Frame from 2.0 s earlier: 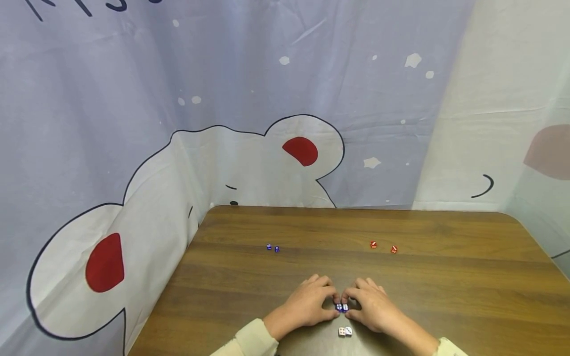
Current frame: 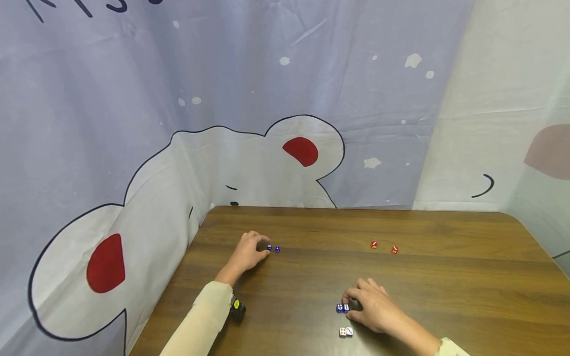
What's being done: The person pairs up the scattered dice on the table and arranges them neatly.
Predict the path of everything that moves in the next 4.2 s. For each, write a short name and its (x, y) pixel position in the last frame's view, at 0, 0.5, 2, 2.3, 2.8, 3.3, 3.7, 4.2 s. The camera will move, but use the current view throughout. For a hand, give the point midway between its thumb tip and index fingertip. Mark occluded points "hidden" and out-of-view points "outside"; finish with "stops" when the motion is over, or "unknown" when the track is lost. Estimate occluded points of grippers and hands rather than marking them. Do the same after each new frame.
small blue die: (269, 247) (269, 247) (292, 271) (296, 275) (307, 283) (317, 289) (325, 291) (331, 293)
left hand: (267, 245) (267, 246) (289, 269) (293, 275) (303, 282) (313, 288) (320, 291) (328, 292)
right hand: (342, 309) (342, 309) (343, 310) (343, 310) (342, 310) (343, 308) (339, 283) (318, 253)

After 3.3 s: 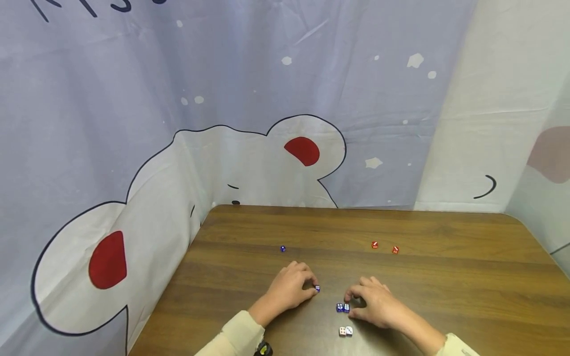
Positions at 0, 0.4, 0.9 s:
small blue die: (317, 288) (325, 291) (331, 293)
left hand: (313, 287) (320, 290) (328, 292)
right hand: (343, 308) (339, 282) (319, 252)

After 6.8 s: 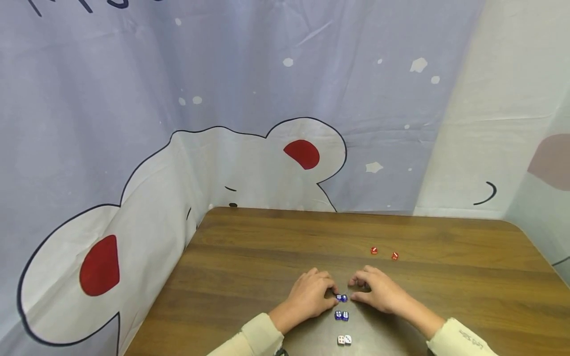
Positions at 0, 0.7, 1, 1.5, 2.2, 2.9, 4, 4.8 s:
red die: (395, 256) (395, 256) (395, 256) (395, 256) (390, 260) (380, 266) (361, 278) (354, 283)
left hand: (333, 296) (333, 296) (333, 296) (333, 295) (333, 295) (334, 296) (334, 297) (334, 263)
right hand: (347, 289) (387, 253) (390, 254) (390, 256) (386, 261) (374, 268) (357, 279) (350, 284)

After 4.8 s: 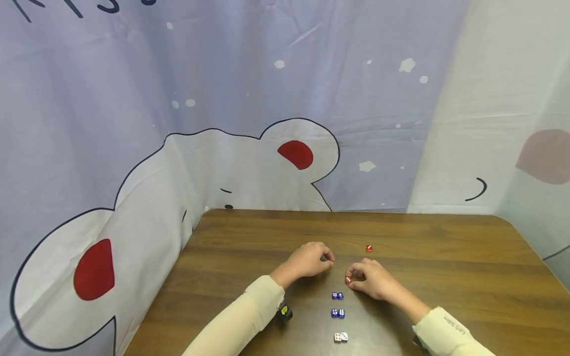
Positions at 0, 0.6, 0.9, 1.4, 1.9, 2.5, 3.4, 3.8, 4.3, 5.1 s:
red die: (369, 248) (369, 248) (369, 248) (369, 249) (365, 248) (348, 253) (333, 264) (329, 269) (330, 275) (332, 279)
left hand: (329, 262) (348, 245) (359, 244) (366, 248) (361, 250) (344, 254) (329, 263) (326, 269) (326, 275) (327, 278)

